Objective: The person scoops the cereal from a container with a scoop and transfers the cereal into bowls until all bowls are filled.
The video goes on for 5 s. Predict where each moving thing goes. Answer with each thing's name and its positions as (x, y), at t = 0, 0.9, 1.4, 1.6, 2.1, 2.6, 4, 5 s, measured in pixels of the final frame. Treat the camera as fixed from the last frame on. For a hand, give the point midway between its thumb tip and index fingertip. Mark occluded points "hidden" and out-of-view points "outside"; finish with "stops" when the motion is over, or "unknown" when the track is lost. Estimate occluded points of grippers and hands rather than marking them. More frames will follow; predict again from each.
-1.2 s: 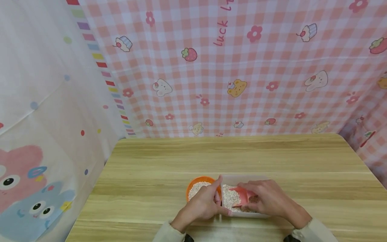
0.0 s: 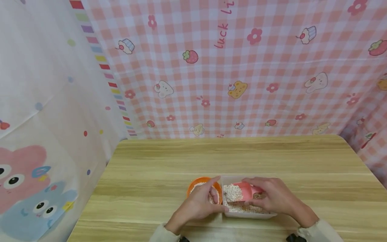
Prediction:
pink plastic scoop: (241, 192) (241, 191) (241, 190) (241, 189) (241, 188) (242, 184) (225, 179) (222, 180)
left hand: (222, 188) (197, 179) (200, 187) stops
right hand: (240, 189) (241, 188) (242, 188) (242, 187) (242, 186) (242, 183) (226, 177) (221, 176)

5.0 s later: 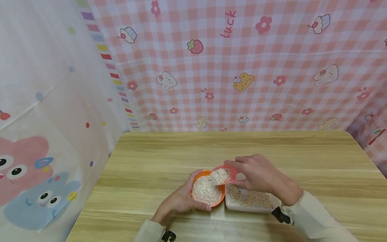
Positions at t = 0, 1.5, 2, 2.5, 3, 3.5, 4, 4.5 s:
pink plastic scoop: (225, 175) (225, 176) (241, 173) (251, 179) (258, 186) (255, 193) (247, 193) (241, 186)
left hand: (205, 183) (205, 183) (204, 183) (204, 177) (218, 177) (229, 183) stops
right hand: (224, 171) (226, 173) (241, 173) (251, 177) (256, 183) (251, 192) (243, 194) (244, 190)

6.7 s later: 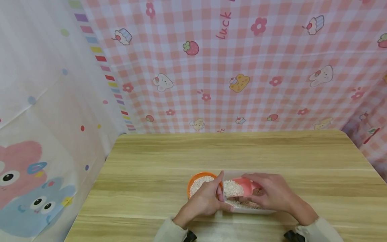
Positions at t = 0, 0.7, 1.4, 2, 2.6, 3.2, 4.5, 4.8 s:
pink plastic scoop: (239, 188) (242, 186) (242, 186) (241, 186) (242, 185) (237, 179) (214, 177) (211, 178)
left hand: (226, 185) (226, 185) (221, 181) (212, 176) (200, 179) (202, 186) stops
right hand: (239, 185) (242, 183) (242, 183) (242, 183) (243, 182) (238, 177) (213, 173) (210, 174)

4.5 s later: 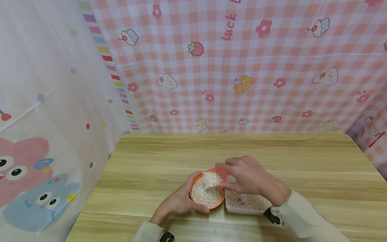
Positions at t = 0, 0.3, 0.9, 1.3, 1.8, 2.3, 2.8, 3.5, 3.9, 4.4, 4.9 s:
pink plastic scoop: (216, 177) (214, 178) (216, 176) (217, 172) (221, 171) (238, 172) (257, 180) (260, 193) (255, 197) (246, 193) (240, 190)
left hand: (204, 185) (204, 185) (205, 186) (204, 186) (204, 185) (202, 180) (212, 176) (230, 187) stops
right hand: (216, 173) (213, 174) (214, 172) (214, 168) (221, 168) (237, 171) (256, 179) (262, 187) (252, 197) (243, 195) (240, 189)

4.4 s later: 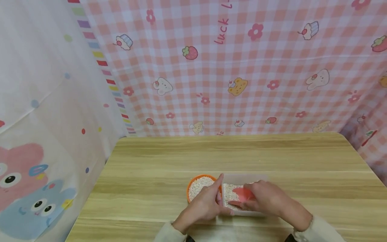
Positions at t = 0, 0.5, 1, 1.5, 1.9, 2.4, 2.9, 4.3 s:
pink plastic scoop: (242, 194) (236, 191) (236, 191) (236, 191) (236, 191) (238, 190) (241, 188) (242, 182)
left hand: (226, 188) (225, 188) (226, 188) (225, 188) (225, 188) (225, 188) (225, 186) (197, 182)
right hand: (239, 196) (237, 190) (237, 188) (236, 188) (237, 188) (237, 186) (241, 185) (243, 180)

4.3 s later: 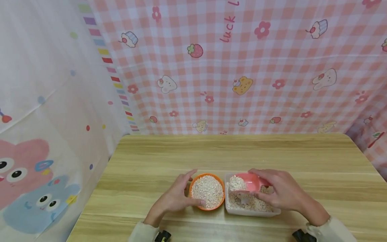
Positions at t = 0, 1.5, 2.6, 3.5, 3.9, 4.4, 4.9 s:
pink plastic scoop: (246, 182) (233, 181) (227, 184) (220, 187) (219, 187) (220, 186) (224, 182)
right hand: (246, 180) (233, 177) (225, 180) (219, 183) (216, 185) (219, 182) (223, 180)

